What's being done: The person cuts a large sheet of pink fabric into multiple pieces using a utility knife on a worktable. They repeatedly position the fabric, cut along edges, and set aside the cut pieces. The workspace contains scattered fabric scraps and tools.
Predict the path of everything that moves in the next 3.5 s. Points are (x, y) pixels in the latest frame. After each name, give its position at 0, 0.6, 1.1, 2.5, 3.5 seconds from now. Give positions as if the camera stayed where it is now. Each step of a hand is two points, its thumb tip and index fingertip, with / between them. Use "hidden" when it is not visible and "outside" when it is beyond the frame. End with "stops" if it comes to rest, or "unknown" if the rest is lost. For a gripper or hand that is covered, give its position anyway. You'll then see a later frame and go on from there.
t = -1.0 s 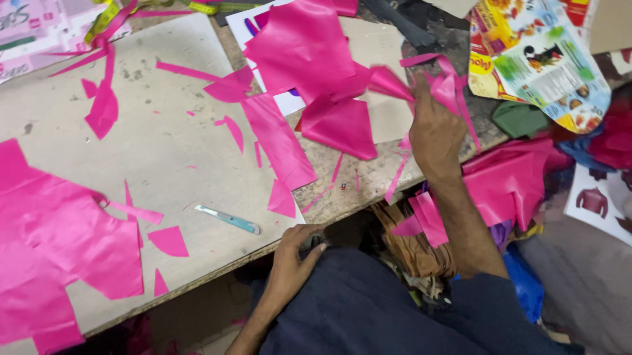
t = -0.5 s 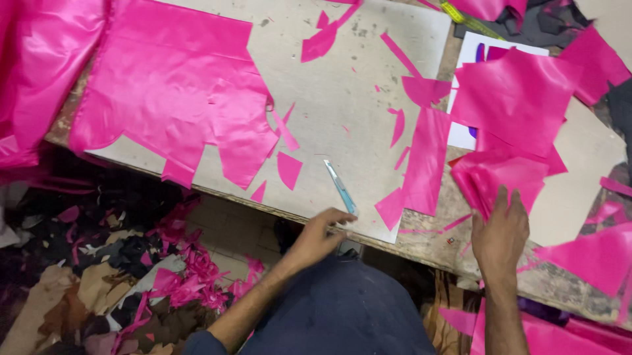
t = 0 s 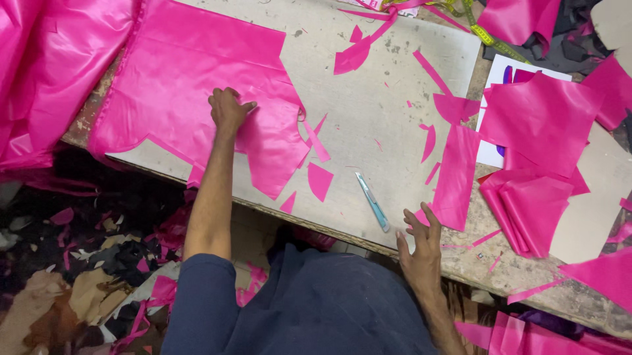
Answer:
large pink fabric sheet with cut edges: (207, 94) (210, 99) (200, 89) (221, 111) (228, 112)
left hand: (254, 103)/(234, 93) (270, 101)/(269, 101) (255, 100)/(264, 94) (248, 68)/(248, 66) (257, 69)/(254, 65)
right hand: (399, 233)/(406, 211) (302, 180)/(326, 150) (277, 152)/(304, 129) (281, 158)/(283, 151) (275, 157)/(278, 150)

